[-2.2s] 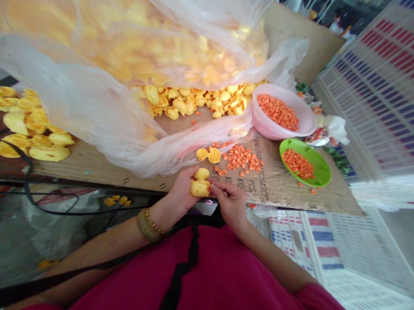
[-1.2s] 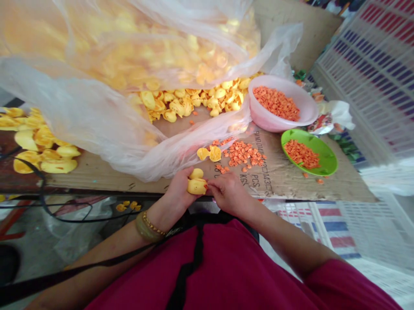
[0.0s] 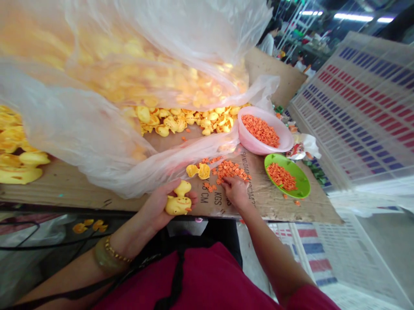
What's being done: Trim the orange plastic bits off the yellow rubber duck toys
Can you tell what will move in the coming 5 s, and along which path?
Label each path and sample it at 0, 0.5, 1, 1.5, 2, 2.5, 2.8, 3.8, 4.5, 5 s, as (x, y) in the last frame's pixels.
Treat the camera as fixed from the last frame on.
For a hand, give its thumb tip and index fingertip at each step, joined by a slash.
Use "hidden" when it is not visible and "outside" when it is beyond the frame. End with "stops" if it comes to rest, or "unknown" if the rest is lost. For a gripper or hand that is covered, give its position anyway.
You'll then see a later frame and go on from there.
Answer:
yellow duck toy shell: (179, 201) (184, 205) (183, 207) (180, 207) (133, 229) hidden hidden hidden hidden hidden
yellow duck toy shell: (199, 171) (199, 171) (199, 171) (199, 171) (199, 171) (188, 188) (182, 209) (178, 212) stops
small orange plastic piece: hidden (201, 198) (189, 205) hidden hidden hidden hidden hidden hidden hidden
left hand: (182, 184)/(189, 186) (186, 184)/(197, 187) (188, 188)/(195, 191) (186, 188)/(192, 192) (151, 206)/(158, 210) (126, 231)/(132, 210) (193, 195)/(192, 194) (182, 189)/(185, 194) (181, 191)/(181, 197) (188, 190)/(186, 197)
right hand: (223, 183)/(221, 182) (204, 198)/(203, 201) (191, 207)/(190, 213) (197, 213)/(191, 220) (198, 197)/(191, 202) (191, 196)/(188, 187) (206, 204)/(202, 208) (194, 211)/(187, 218) (190, 213)/(183, 219) (190, 226)/(187, 226)

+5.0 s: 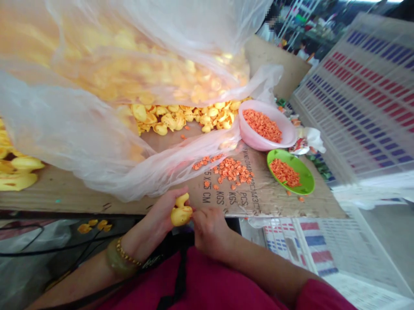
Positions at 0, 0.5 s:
right hand: (193, 226)/(191, 226) (240, 184)/(237, 183)

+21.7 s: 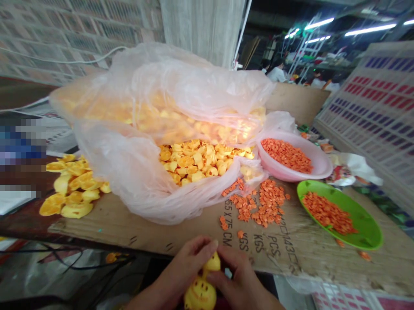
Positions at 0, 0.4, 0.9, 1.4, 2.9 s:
yellow duck toy shell: (202, 287) (189, 269) (205, 253) (206, 251) (207, 242)
small orange plastic piece: (241, 234) (240, 235) (224, 251) (217, 256) (219, 254)
left hand: (219, 242)/(218, 250) (200, 230)/(208, 249) (210, 224)/(210, 232) (218, 227)/(213, 233) (214, 217)/(215, 220)
right hand: (207, 283)/(199, 256) (243, 233)/(241, 234) (230, 250)/(222, 253) (224, 260)/(217, 274) (268, 219)/(263, 222)

